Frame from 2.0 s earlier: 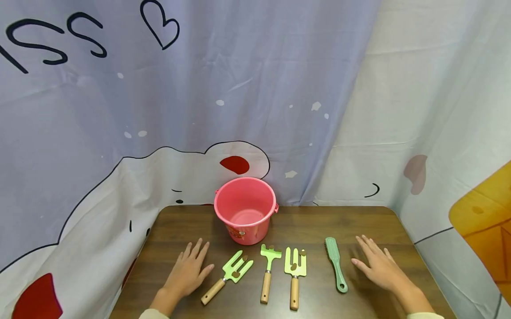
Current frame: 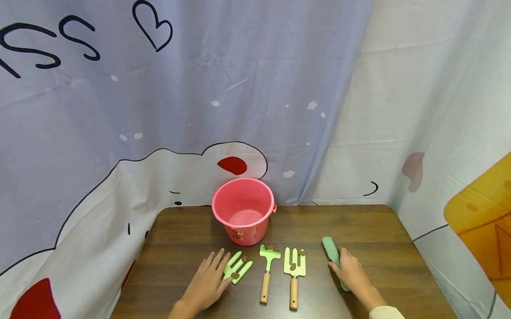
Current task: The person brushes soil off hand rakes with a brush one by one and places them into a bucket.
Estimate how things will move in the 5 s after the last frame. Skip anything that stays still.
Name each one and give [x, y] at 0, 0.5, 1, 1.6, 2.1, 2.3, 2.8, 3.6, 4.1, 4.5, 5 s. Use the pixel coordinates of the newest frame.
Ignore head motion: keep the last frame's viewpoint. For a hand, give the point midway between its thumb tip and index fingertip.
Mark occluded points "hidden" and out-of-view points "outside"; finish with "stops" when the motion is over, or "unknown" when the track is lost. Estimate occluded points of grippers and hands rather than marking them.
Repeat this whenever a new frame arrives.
green scrub brush: [335, 259] [336, 255] [338, 247] [340, 239] [342, 238] [343, 238] [344, 239] [339, 241] [338, 240] stops
green three-pronged hand fork with wooden handle: [227, 276] [227, 276] [227, 276] [227, 276] [226, 277] [226, 277] [225, 278] [221, 270] [226, 261] [233, 257] [245, 251]
left hand: [231, 263] [229, 261] [228, 260] [226, 266] [225, 276] [224, 277] [223, 279] [217, 271] [222, 262] [229, 257] [240, 253]
right hand: [334, 255] [337, 257] [339, 248] [340, 240] [342, 239] [343, 239] [344, 240] [337, 241] [336, 239] stops

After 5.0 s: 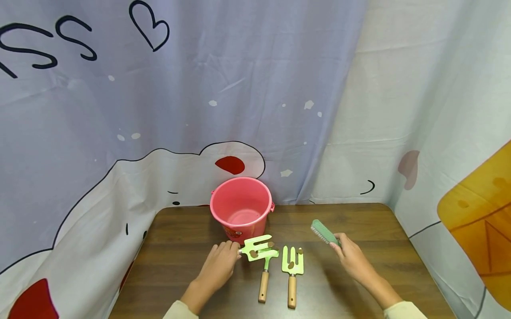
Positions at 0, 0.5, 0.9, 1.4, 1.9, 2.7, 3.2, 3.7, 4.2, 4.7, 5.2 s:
green scrub brush: [331, 238] [326, 239] [322, 238] [314, 237] [304, 238] [299, 240] [302, 237] [309, 235] [312, 234] [322, 228] [309, 235]
green three-pronged hand fork with wooden handle: [244, 250] [256, 243] [261, 239] [267, 236] [272, 232] [275, 233] stops
left hand: [239, 252] [250, 244] [255, 241] [262, 237] [266, 233] [270, 233] stops
right hand: [330, 238] [325, 239] [321, 239] [313, 239] [305, 240] [300, 244] [304, 241] [311, 238] [313, 236] [323, 230] [311, 237]

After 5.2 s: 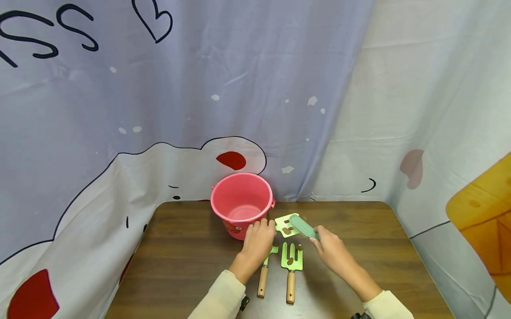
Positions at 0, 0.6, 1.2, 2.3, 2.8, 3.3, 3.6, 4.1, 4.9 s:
green scrub brush: [309, 232] [303, 236] [309, 232] [309, 233] [303, 237] [304, 236] [305, 234] [306, 234] [322, 229]
right hand: [311, 234] [305, 239] [312, 236] [310, 234] [305, 240] [307, 239] [307, 238] [307, 236] [324, 232]

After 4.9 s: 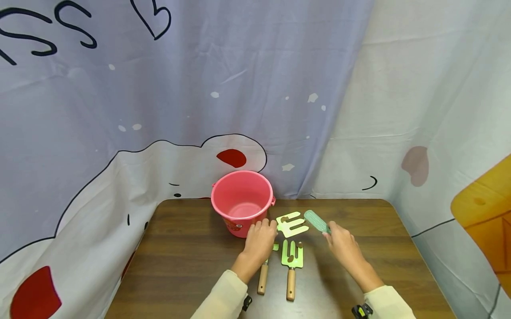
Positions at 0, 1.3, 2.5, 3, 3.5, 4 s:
green scrub brush: [323, 227] [300, 233] [308, 229] [319, 226] [311, 229] [299, 234]
right hand: [324, 230] [301, 234] [310, 230] [320, 226] [313, 230] [302, 237]

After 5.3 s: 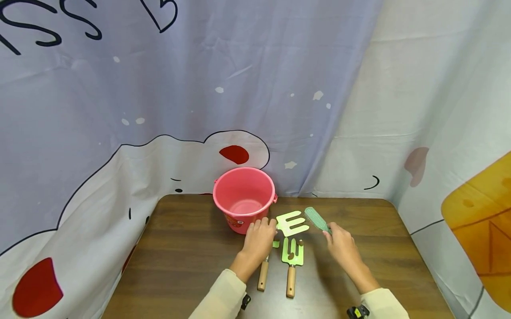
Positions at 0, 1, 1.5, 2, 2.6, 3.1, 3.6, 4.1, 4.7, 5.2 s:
green scrub brush: [322, 224] [302, 233] [311, 229] [322, 228] [320, 227] [303, 232] [304, 233] [310, 229] [325, 225] [333, 229]
right hand: [324, 228] [305, 237] [313, 233] [324, 231] [321, 230] [308, 234] [307, 236] [313, 233] [327, 229] [335, 231]

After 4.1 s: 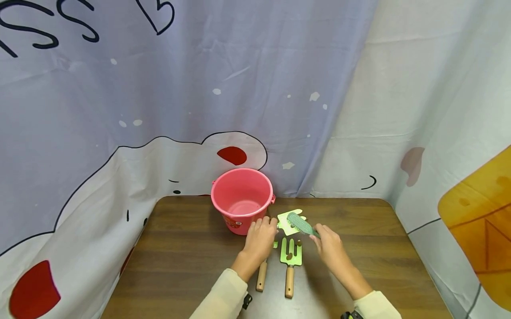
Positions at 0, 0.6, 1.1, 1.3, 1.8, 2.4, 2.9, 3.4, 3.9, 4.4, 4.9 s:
green scrub brush: [307, 229] [323, 225] [330, 229] [332, 228] [330, 229] [324, 237] [314, 234] [301, 231] [304, 232] [314, 229] [320, 227]
right hand: [311, 233] [325, 229] [332, 231] [334, 231] [331, 232] [326, 240] [316, 238] [305, 235] [308, 235] [316, 233] [322, 232]

